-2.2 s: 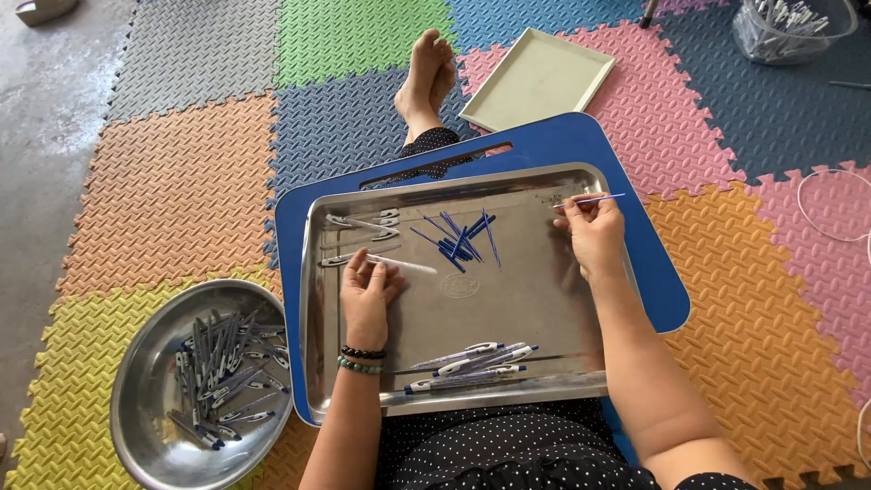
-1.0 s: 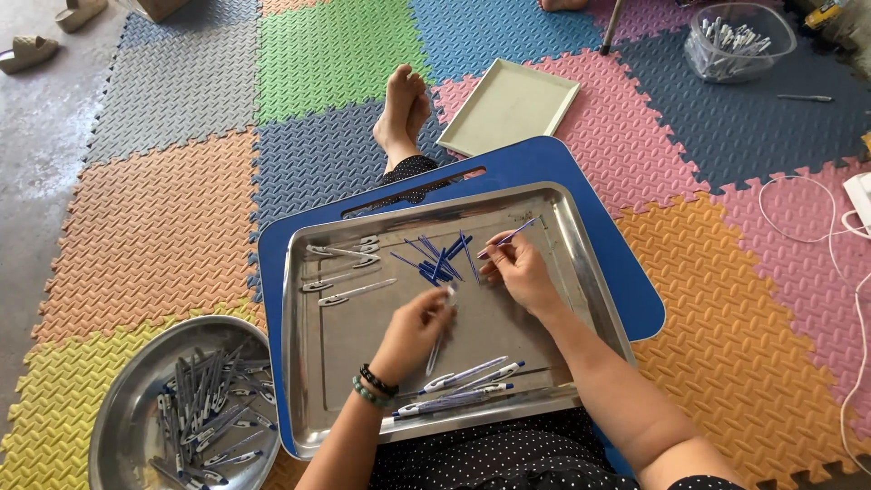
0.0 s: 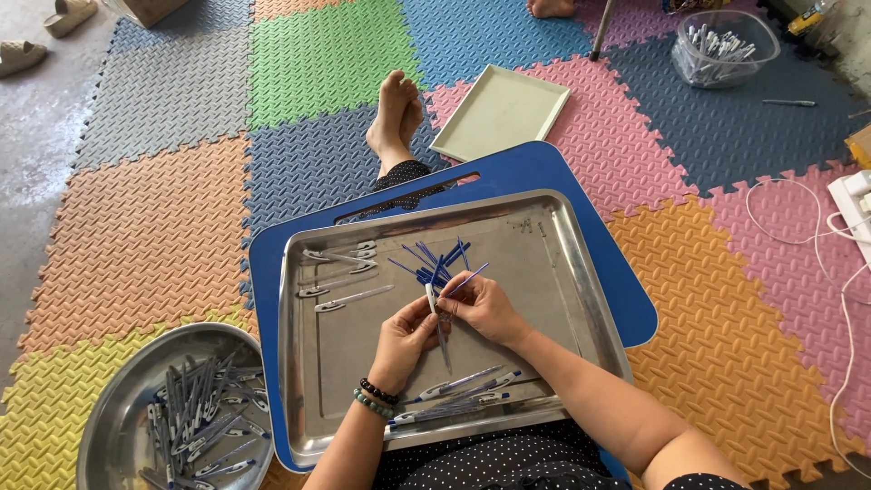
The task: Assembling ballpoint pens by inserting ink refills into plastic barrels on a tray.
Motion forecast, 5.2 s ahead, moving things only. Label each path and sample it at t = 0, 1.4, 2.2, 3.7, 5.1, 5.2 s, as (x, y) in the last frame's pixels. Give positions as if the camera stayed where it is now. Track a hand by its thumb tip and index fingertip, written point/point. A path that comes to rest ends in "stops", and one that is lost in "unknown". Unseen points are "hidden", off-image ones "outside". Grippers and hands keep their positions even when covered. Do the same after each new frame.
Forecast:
clear pen with white clip: (438, 324) (427, 318) (419, 317) (421, 336) (397, 332) (392, 324)
thin blue ink refill: (464, 282) (466, 293) (457, 259) hidden hidden hidden
thin blue ink refill: hidden hidden hidden hidden (461, 282) (478, 264)
left hand: (432, 316)/(429, 296) (434, 318)/(427, 295) (421, 312)/(417, 291) (428, 317)/(438, 304) (414, 309)/(427, 305) (404, 300)/(414, 296)
right hand: (440, 305)/(443, 296) (435, 308)/(439, 300) (446, 292)/(449, 260) (449, 284)/(440, 304) (462, 279)/(456, 283) (477, 262)/(471, 264)

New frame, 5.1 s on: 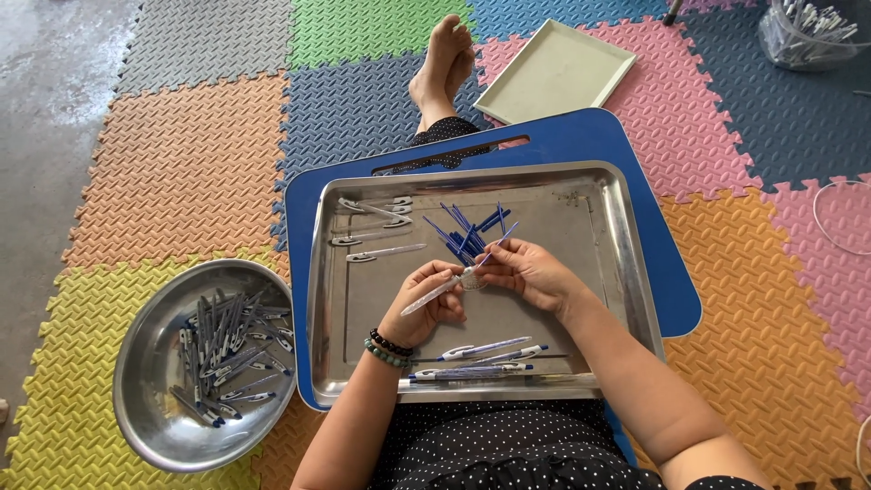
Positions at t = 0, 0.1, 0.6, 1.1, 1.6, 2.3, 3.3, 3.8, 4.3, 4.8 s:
clear pen with white clip: (431, 294) (427, 285) (370, 226) (370, 240) stops
clear pen with white clip: hidden hidden hidden (477, 349) (456, 276) (420, 236) (460, 295) stops
thin blue ink refill: (495, 248) (516, 231) (628, 184) (622, 208) (581, 212) (544, 207) (496, 264) (495, 265) (490, 275) (494, 236)
left hand: (444, 270)/(457, 268) (434, 261)/(444, 258) (381, 248)/(340, 225) (477, 362)/(476, 341) (433, 289)/(441, 283) (408, 258)/(416, 224) (453, 277)/(458, 257) stops
right hand: (497, 245)/(490, 249) (515, 229)/(509, 231) (607, 183)/(607, 184) (604, 211)/(606, 213) (572, 213)/(576, 215) (535, 213)/(529, 214) (471, 279)/(474, 271) (467, 283)/(470, 272) (460, 286)/(466, 278) (491, 265)/(493, 224)

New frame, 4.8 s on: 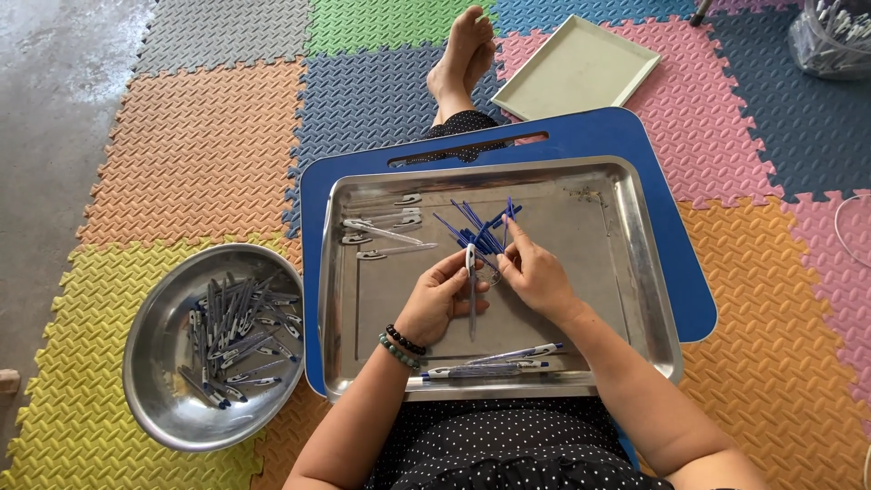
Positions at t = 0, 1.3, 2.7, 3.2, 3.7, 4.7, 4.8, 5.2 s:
clear pen with white clip: (472, 289) (481, 299) (391, 242) stops
clear pen with white clip: hidden (514, 354) (514, 354) (514, 354) (517, 352) (509, 350) (511, 359) (482, 296)
thin blue ink refill: hidden hidden (624, 191) (640, 192) (652, 186) (464, 270) (461, 275) (492, 225)
short blue pen plunger: hidden hidden (449, 287) (449, 287) (449, 287) (449, 287) (447, 284) (450, 245)
left hand: (463, 270)/(470, 249) (478, 288)/(487, 267) (367, 230)/(358, 215) (395, 252)/(394, 233) (502, 358)/(498, 342) (483, 362)/(508, 351) (488, 372)/(510, 363) (485, 305)/(494, 273)
right hand: (502, 258)/(506, 217) (492, 254)/(489, 258) (605, 194)/(616, 195) (619, 189)/(621, 191) (634, 184)/(631, 185) (459, 286)/(462, 288) (457, 293)/(460, 297) (482, 235)/(485, 234)

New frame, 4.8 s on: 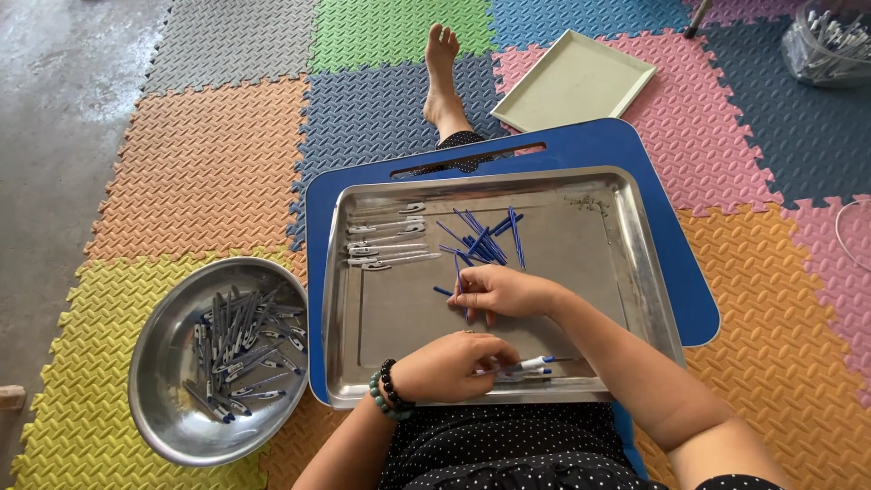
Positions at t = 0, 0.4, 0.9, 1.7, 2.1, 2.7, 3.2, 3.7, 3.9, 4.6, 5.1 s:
clear pen with white clip: (512, 366) (483, 305) (473, 289) (475, 293) (474, 292) (485, 302) (489, 313) stops
thin blue ink refill: (460, 282) (492, 234) (515, 250) (508, 265) (493, 282) (495, 234) (493, 231) (475, 246) stops
thin blue ink refill: hidden hidden hidden hidden hidden hidden hidden hidden hidden (511, 257) (575, 218)
short blue pen plunger: (448, 293) (451, 255) stops
left hand: (489, 379)/(510, 370) (485, 314)/(494, 282) (473, 289)/(475, 268) (475, 292)/(470, 270) (475, 290)/(468, 270) (487, 303)/(487, 279) (490, 317)/(496, 292) (488, 320)/(494, 296) (486, 319)/(492, 293) stops
right hand: (458, 301)/(461, 306) (482, 245)/(485, 244) (486, 268)/(494, 261) (473, 281)/(478, 274) (473, 284)/(476, 280) (500, 246)/(495, 255) (502, 246)/(497, 254) (518, 233)/(527, 213) (503, 249)/(502, 263) (508, 254)/(501, 260) (574, 210)/(575, 214)

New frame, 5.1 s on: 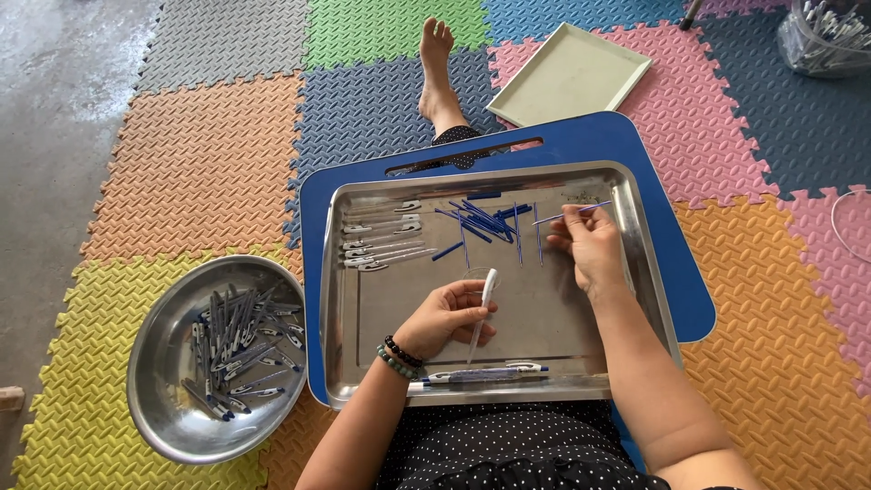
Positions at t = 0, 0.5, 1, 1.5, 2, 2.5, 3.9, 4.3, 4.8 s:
clear pen with white clip: (482, 313) (390, 242) (384, 241) (384, 241) (384, 241) (384, 241) hidden hidden hidden
clear pen with white clip: (499, 370) (499, 370) (499, 369) (503, 369) (459, 267) (485, 281) (475, 285) (472, 286) (484, 308)
thin blue ink refill: (572, 212) (595, 209) (603, 204) (563, 210) (528, 230) (512, 242) (511, 266) (508, 262) (487, 241)
left hand: (484, 311)/(488, 283) (397, 254)/(338, 236) (481, 369)/(478, 354) (475, 361)/(476, 361) (448, 275)/(439, 271) (479, 296)/(489, 276) (475, 289)/(473, 265) (474, 285)/(472, 263) (485, 307)/(488, 282)
right hand: (571, 204)/(571, 208) (603, 203)/(598, 207) (612, 197)/(597, 195) (549, 214)/(543, 214) (515, 235)/(514, 236) (494, 247)/(493, 252) (475, 279)/(482, 271) (480, 269)/(485, 246) (489, 254)/(491, 266)

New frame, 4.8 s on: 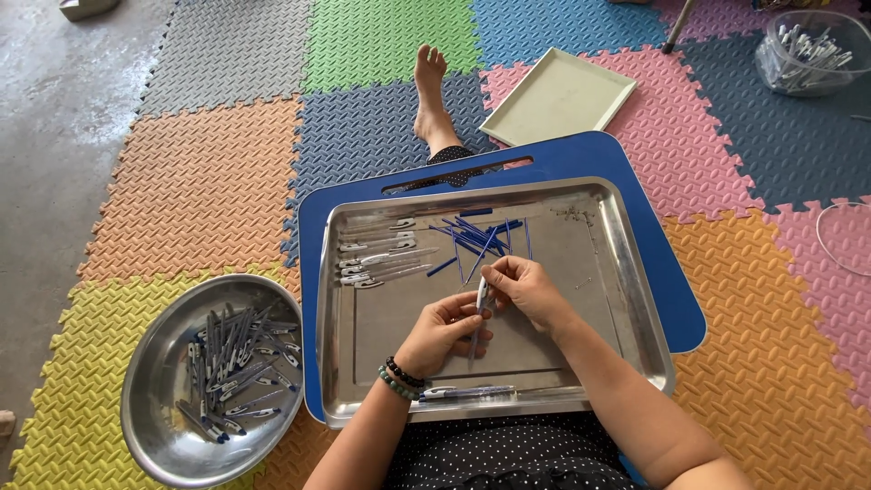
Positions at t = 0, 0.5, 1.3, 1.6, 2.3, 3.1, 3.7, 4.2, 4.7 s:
clear pen with white clip: (478, 318) (481, 334) (479, 329) (474, 330) (467, 324) (435, 291) (376, 227) hidden hidden
thin blue ink refill: hidden hidden hidden hidden (494, 303) (491, 297) (592, 232) (590, 233) (522, 215)
short blue pen plunger: hidden (527, 249) (504, 268) (490, 266) (441, 264) stops
left hand: (479, 318)/(482, 294) (482, 334)/(491, 311) (479, 330)/(492, 302) (471, 329)/(485, 302) (467, 312)/(476, 286) (431, 275)/(447, 285) (380, 243)/(373, 222) (414, 285)/(417, 279) (288, 316)/(287, 308)
right hand: (482, 266)/(485, 277) (549, 222)/(535, 222) (510, 235)/(508, 242) (526, 228)/(527, 223) (484, 270)/(480, 280) (480, 287)/(480, 289) (597, 211)/(594, 210) (592, 206)/(581, 230) (522, 253)/(519, 250)

